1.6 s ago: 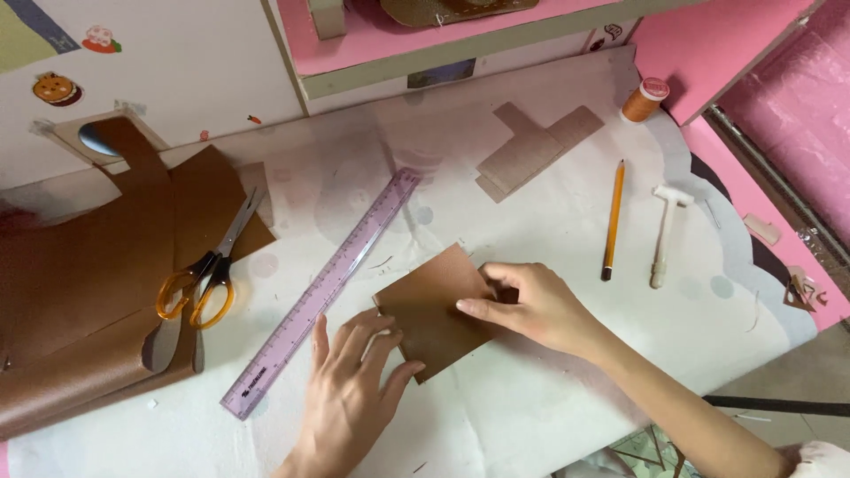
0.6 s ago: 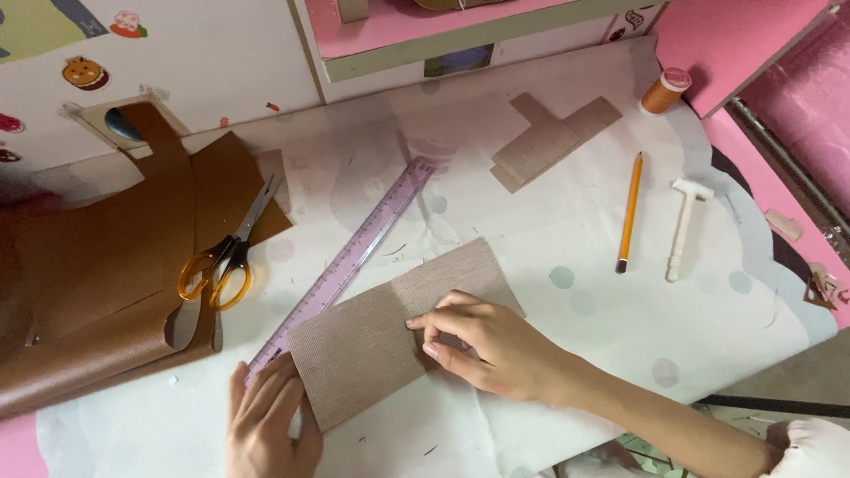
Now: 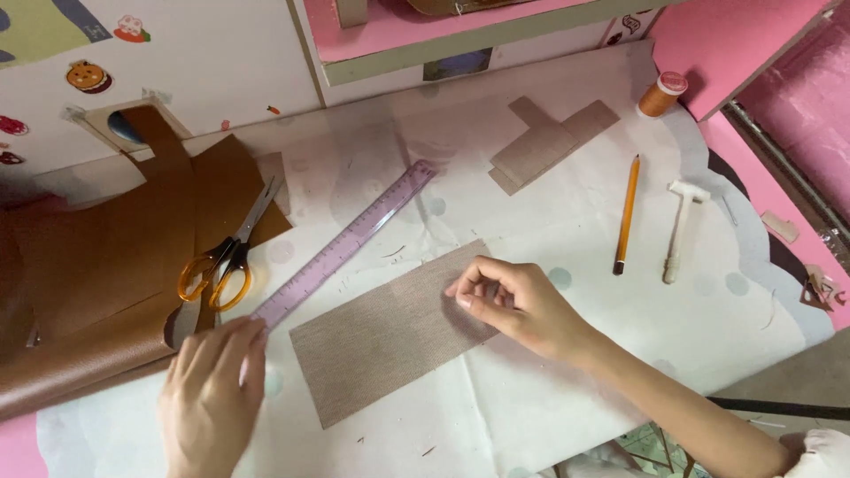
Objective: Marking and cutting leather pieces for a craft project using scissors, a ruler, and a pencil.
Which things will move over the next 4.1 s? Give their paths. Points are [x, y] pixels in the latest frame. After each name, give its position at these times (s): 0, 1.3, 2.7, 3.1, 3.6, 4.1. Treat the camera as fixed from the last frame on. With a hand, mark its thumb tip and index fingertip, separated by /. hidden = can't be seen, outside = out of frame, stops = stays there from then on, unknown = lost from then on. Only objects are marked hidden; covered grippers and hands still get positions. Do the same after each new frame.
pink transparent ruler: [323, 266] [348, 232] [319, 255] stops
spool of orange thread: [661, 93] [661, 93] [661, 93] [661, 93] [541, 159] [434, 298]
left hand: [259, 340]/[255, 324] [309, 276]/[321, 260] [484, 374]/[481, 348] [388, 300]/[386, 300] [355, 289]/[373, 280] [415, 316]/[406, 290]
right hand: [460, 300]/[467, 309] [763, 171]/[751, 174] [455, 349]/[453, 362] [644, 115]/[683, 103] [524, 181]/[558, 154] [420, 328]/[432, 283]

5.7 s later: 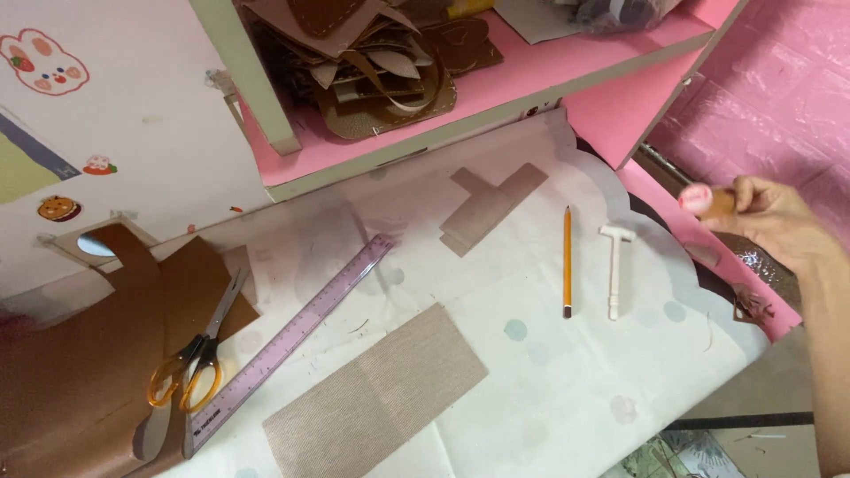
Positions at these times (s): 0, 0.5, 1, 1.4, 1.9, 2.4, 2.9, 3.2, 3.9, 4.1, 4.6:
spool of orange thread: [708, 202] [614, 142] [571, 152] stops
sewing needle: hidden hidden hidden hidden [333, 350] [351, 363] [350, 367] stops
right hand: [708, 231]/[741, 204] [588, 155]/[619, 123] [559, 184]/[584, 145] [351, 368]/[347, 346] [352, 354]/[358, 371] [350, 352]/[348, 364] [345, 355]/[345, 373] stops

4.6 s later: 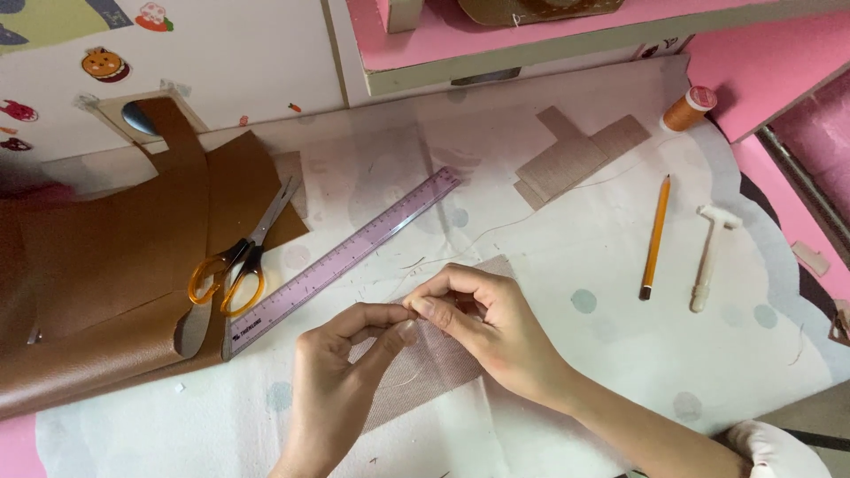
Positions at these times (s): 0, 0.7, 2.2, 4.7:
sewing needle: [414, 313] [414, 313] [342, 275] hidden
left hand: [413, 327]/[416, 317] [411, 327]/[415, 319] [338, 283]/[339, 278] outside
right hand: [414, 301]/[405, 313] [415, 299]/[404, 313] [696, 129]/[687, 126] [469, 202]/[456, 192]

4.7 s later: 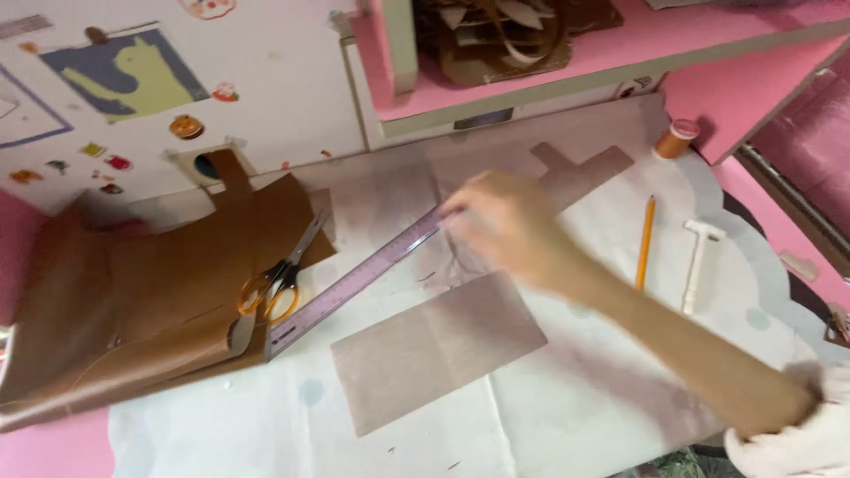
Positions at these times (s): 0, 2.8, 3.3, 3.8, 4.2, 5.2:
orange-handled scissors: [284, 271] [284, 271] [286, 284] [415, 313] [638, 214] [520, 207]
length of orange thread: hidden hidden hidden [291, 277] [276, 288] hidden
left hand: [113, 154]/[78, 198] [115, 253]/[136, 228] [281, 317]/[248, 314] [371, 333]/[358, 341] [636, 235]/[634, 269] [488, 235]/[484, 241]
right hand: [459, 219]/[449, 213] [601, 166]/[607, 164] [658, 173]/[654, 163] [643, 159]/[646, 140] [630, 163]/[637, 147] [602, 167]/[605, 160]

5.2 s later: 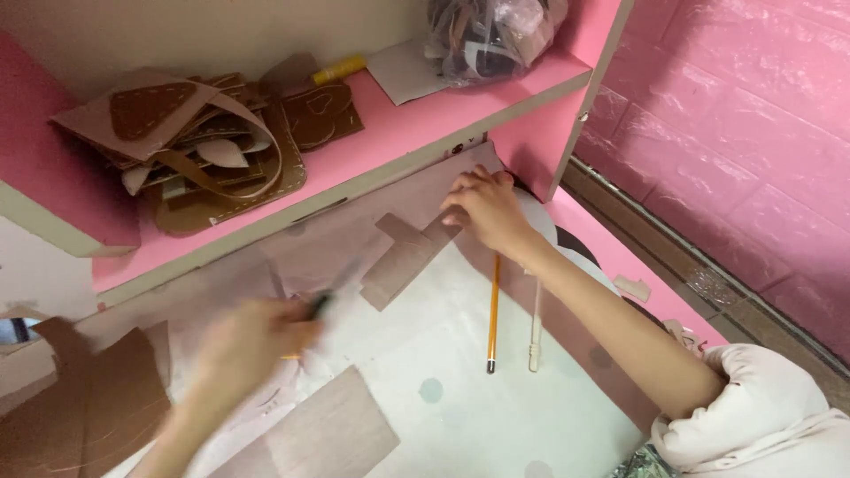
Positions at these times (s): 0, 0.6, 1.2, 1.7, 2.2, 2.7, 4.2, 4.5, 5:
orange-handled scissors: [320, 303] [161, 331] [123, 345] stops
sewing needle: hidden hidden hidden [226, 412] [204, 452] [201, 445] [207, 455] [209, 454] [205, 459]
length of orange thread: hidden [14, 471] outside outside outside outside outside outside outside
left hand: [312, 329]/[318, 332] [141, 355]/[149, 329] [213, 382]/[230, 371] [209, 415]/[231, 419] [188, 451]/[206, 457] [181, 455]/[196, 449] [198, 468]/[210, 474] [192, 463]/[213, 462] [197, 467]/[208, 468]
right hand: [438, 221]/[443, 212] [448, 224]/[454, 215] [347, 266]/[337, 265] [217, 394]/[231, 400] [195, 445]/[206, 450] [190, 461]/[204, 461] [185, 471]/[201, 466] [191, 460]/[208, 463] [191, 465]/[206, 465]

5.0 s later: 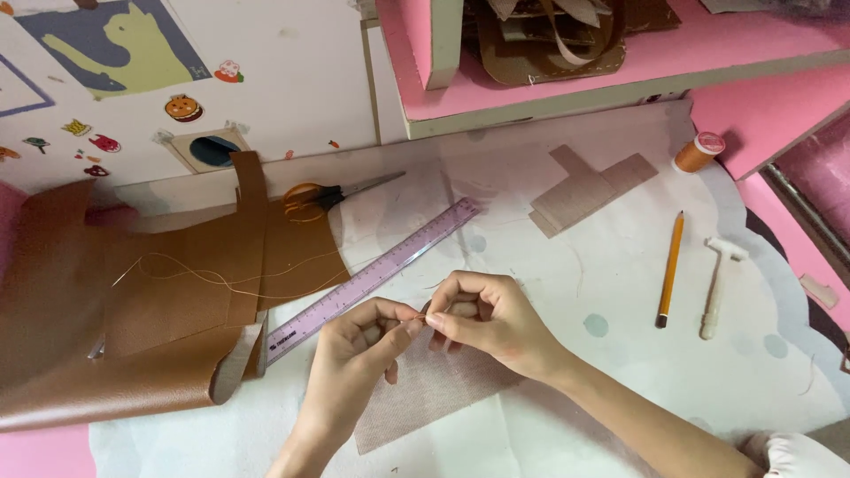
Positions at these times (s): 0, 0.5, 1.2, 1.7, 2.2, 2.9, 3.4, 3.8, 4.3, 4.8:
sewing needle: [122, 276] [122, 276] [122, 276] [122, 276] [122, 276] [122, 276] [122, 276] [122, 276] [136, 272] [163, 403]
sewing needle: [422, 320] [415, 317] [422, 318] [425, 320] [427, 325] [424, 325] [453, 300] [475, 286] hidden hidden
length of orange thread: [244, 291] [243, 291] [241, 291] [245, 290] [243, 290] [245, 295] [222, 290] [196, 285] [250, 270] [237, 376]
left hand: [419, 324]/[421, 329] [406, 317]/[423, 335] [430, 326]/[428, 296] [412, 318]/[417, 320] [381, 304]/[387, 314] [379, 299]/[399, 300] [307, 252]/[303, 225] [278, 283]/[293, 275] [124, 275]/[121, 275] [199, 411]/[244, 355]
right hand: [427, 320]/[434, 325] [426, 326]/[426, 324] [424, 321]/[426, 325] [427, 322]/[432, 331] [424, 331]/[436, 347] [424, 322]/[429, 338] [441, 304]/[434, 322] [468, 290]/[458, 291] [683, 167]/[715, 147] [212, 439]/[229, 414]

